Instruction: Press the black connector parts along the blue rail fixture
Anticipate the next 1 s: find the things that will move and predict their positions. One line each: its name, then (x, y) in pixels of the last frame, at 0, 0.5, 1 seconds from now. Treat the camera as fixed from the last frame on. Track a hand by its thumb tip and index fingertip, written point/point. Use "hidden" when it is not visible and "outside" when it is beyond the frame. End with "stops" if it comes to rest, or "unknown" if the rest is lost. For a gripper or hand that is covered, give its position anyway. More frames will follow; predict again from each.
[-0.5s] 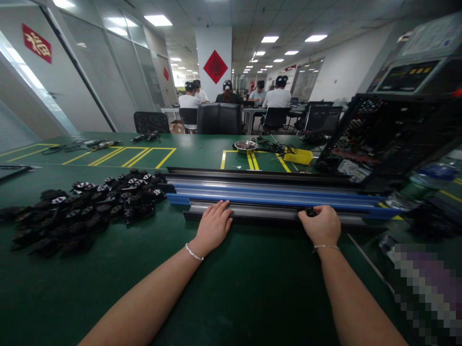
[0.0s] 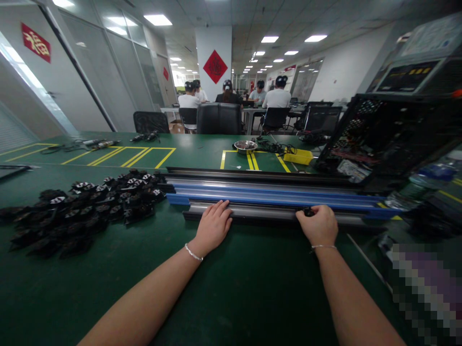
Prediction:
small black connector part: (308, 211) (304, 211) (292, 211)
right hand: (301, 212)/(311, 211) (298, 211)/(306, 210) (287, 210)/(294, 209)

